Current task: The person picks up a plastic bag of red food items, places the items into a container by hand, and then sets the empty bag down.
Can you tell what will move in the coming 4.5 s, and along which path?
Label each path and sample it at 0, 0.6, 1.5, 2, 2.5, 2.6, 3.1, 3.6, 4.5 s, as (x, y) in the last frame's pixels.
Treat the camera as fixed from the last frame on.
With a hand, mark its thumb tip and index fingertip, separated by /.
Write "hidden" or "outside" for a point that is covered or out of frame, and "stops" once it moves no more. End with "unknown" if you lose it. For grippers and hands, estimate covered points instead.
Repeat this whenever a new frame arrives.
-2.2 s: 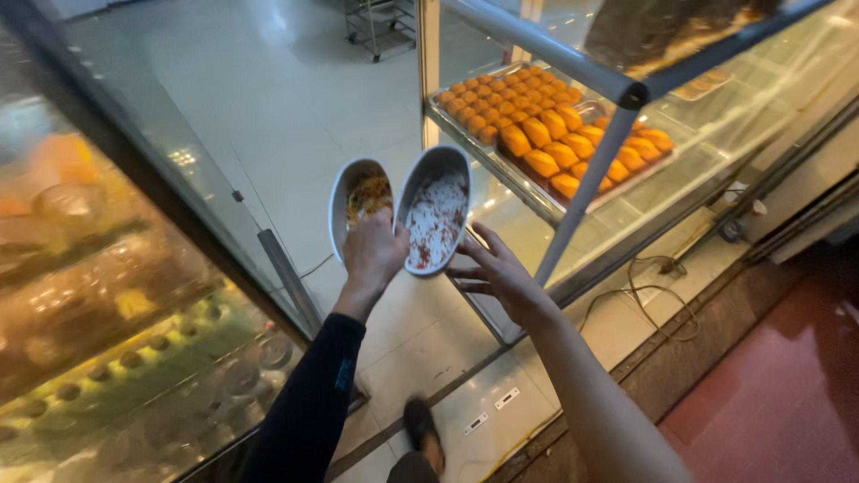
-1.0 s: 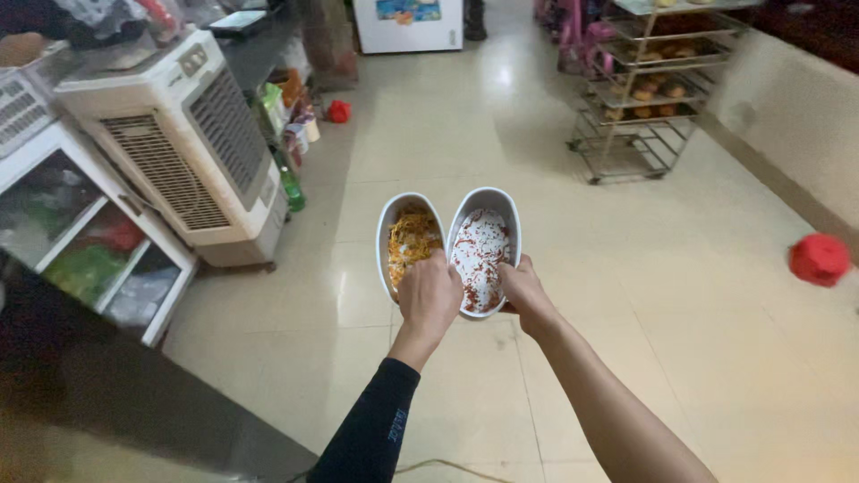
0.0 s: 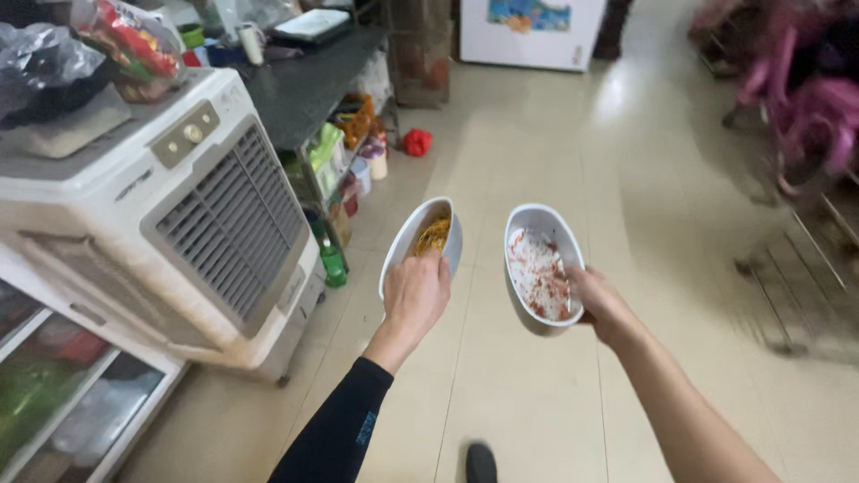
oval metal tin with yellow shreds: (424, 241) (345, 81) (284, 43) (268, 59) (263, 62) (258, 52) (263, 25) hidden hidden
oval metal tin with red shreds: (544, 266) (437, 122) (354, 70) (311, 67) (293, 66) (288, 59) (284, 14) hidden hidden
left hand: (448, 259)/(438, 269) (358, 104)/(354, 113) (297, 64)/(296, 73) (286, 82)/(286, 87) (285, 87)/(280, 87) (284, 80)/(273, 78) (258, 87)/(230, 66) (212, 187)/(173, 175) unknown
right hand: (568, 264)/(557, 270) (452, 112)/(447, 126) (365, 69)/(367, 82) (321, 76)/(327, 84) (304, 78)/(309, 83) (297, 70)/(300, 68) (219, 80)/(227, 103) (116, 166)/(115, 196) unknown

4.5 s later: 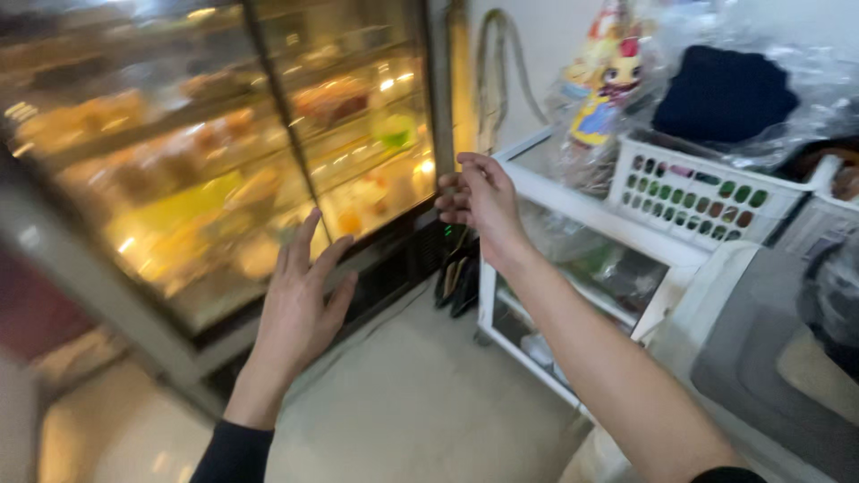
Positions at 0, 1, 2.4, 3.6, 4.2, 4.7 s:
clear plastic package with navy cloth: (725, 114) (773, 127) outside outside stops
clear plastic bag of red shredded food: hidden hidden (742, 133) (726, 144) (767, 84) outside
black plastic bag: hidden hidden (806, 94) (821, 120) (798, 131) (856, 80)
left hand: (352, 282)/(348, 242) (680, 108)/(675, 82) outside (790, 137)/(765, 123) (799, 51)/(803, 51) outside
right hand: (469, 167)/(461, 162) (846, 146)/outside outside (796, 171)/(820, 175) (812, 166)/(807, 179) outside/(834, 124)

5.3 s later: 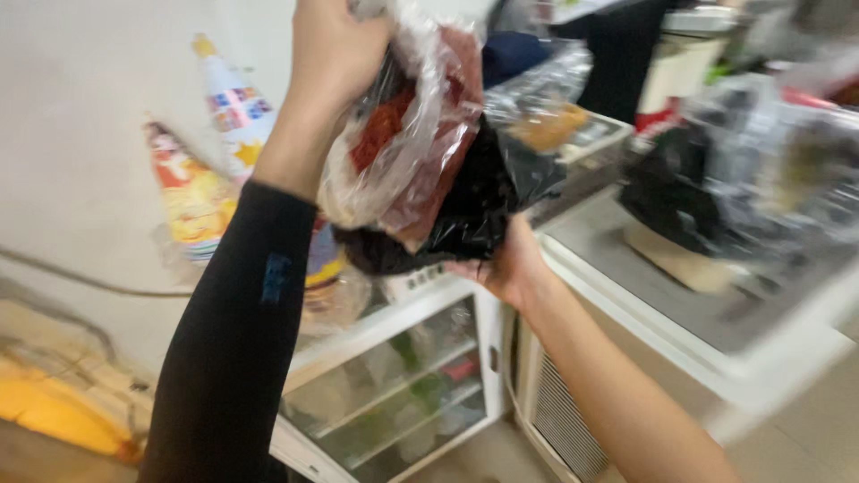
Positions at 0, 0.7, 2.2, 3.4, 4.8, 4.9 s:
clear plastic bag of red shredded food: (407, 141) outside outside outside outside outside
black plastic bag: (476, 201) outside outside outside outside outside
left hand: (385, 18)/(376, 5) outside outside outside outside outside
right hand: (508, 190)/(458, 210) outside outside outside outside outside/(850, 135)

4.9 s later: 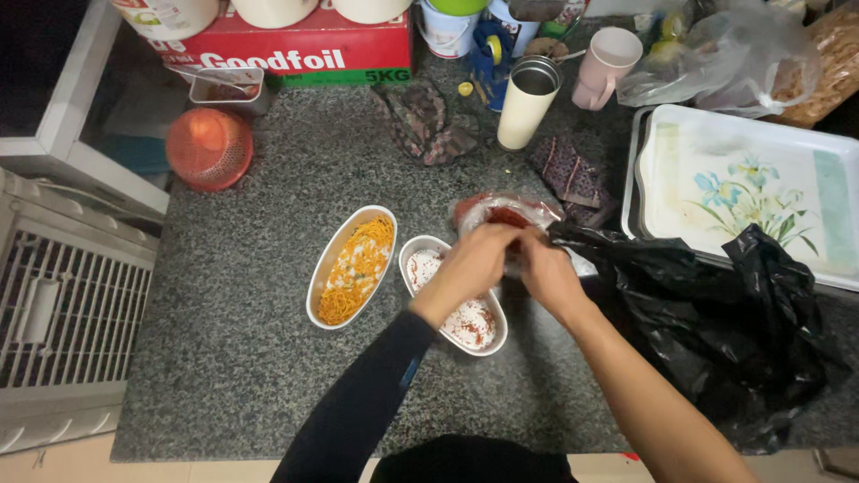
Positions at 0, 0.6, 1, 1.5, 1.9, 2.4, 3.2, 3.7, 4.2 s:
oval metal tin with red shreds: (452, 295) (452, 295) (452, 295) (448, 298) (459, 302) (470, 300) stops
clear plastic bag of red shredded food: (505, 223) (511, 222) (515, 227) (492, 239) (511, 244) stops
small clump of red shredded food: hidden hidden hidden (513, 222) (518, 225) (458, 283) (456, 291) (459, 298) (465, 298)
left hand: (499, 245)/(517, 231) (485, 264)/(487, 264) (491, 261)/(508, 246) (450, 347)/(457, 335) (472, 323)/(466, 284) (449, 290)/(449, 276) (445, 283)/(445, 276) (450, 287)/(456, 281) (450, 301)/(451, 289)
right hand: (526, 255)/(517, 236) (528, 243)/(533, 218) (532, 232)/(531, 218) (519, 231)/(516, 211) (517, 232)/(512, 217) (455, 303)/(454, 269) (470, 290)/(474, 283) (469, 290)/(473, 286) (462, 314)/(460, 281)

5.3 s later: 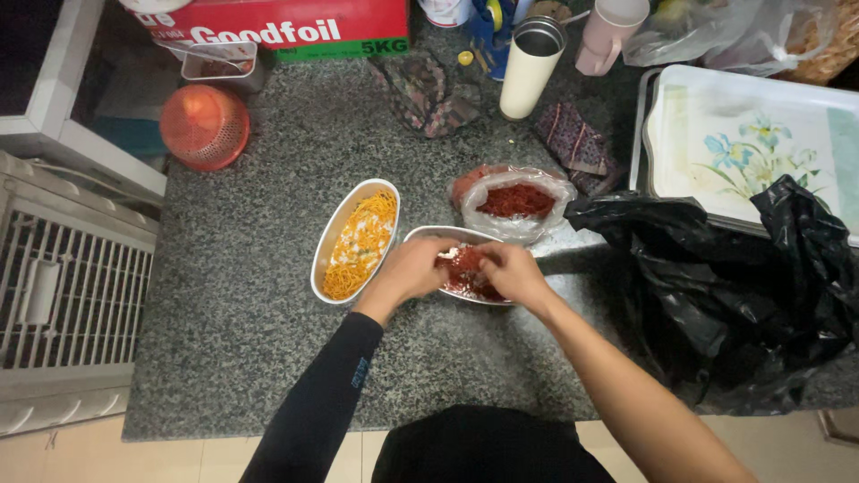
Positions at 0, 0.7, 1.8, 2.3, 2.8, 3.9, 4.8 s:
clear plastic bag of red shredded food: (513, 203) (513, 203) (518, 191) (505, 184) (496, 185) (487, 190) (477, 186)
left hand: (441, 268)/(455, 242) (446, 257)/(439, 261) (488, 191)/(489, 158) (481, 163)/(489, 154) (457, 190)/(486, 148) (439, 190)/(456, 159) (475, 198)/(469, 170)
right hand: (481, 261)/(475, 251) (463, 260)/(461, 253) (521, 207)/(515, 192) (518, 208)/(508, 174) (493, 217)/(491, 172) (512, 182)/(513, 164) (533, 160)/(525, 160)

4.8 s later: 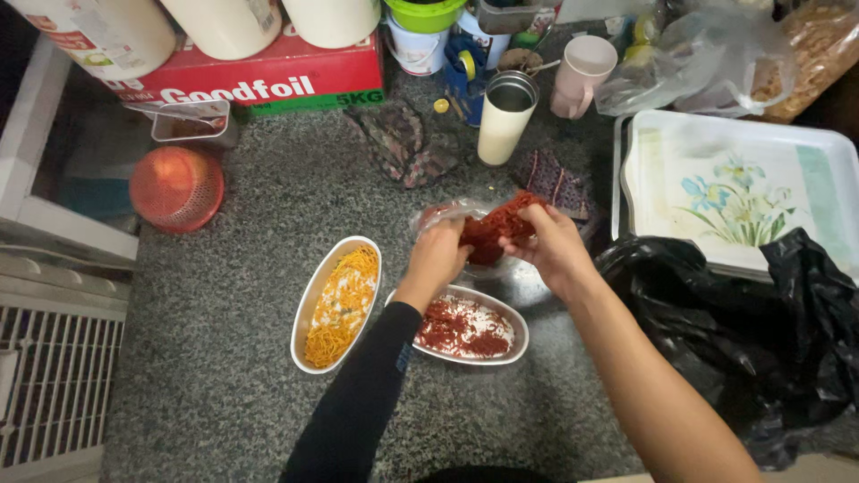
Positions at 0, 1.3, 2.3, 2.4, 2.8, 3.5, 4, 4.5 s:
clear plastic bag of red shredded food: (470, 236) (484, 219) stops
large clump of red shredded food: (509, 221) (461, 287) (476, 281) (479, 281) (468, 280) (503, 285) (489, 294) (482, 309)
left hand: (469, 247)/(463, 219) (449, 291)/(454, 272) (443, 280)/(442, 275) (438, 281)/(441, 270) (458, 289)/(455, 275) (449, 290)/(445, 285) (453, 319)/(444, 294) (417, 301)/(427, 291)
right hand: (525, 212)/(517, 211) (459, 298)/(457, 271) (471, 286)/(470, 271) (480, 292)/(477, 268) (462, 283)/(465, 269) (496, 292)/(492, 272) (490, 298)/(480, 276) (487, 288)/(477, 280)

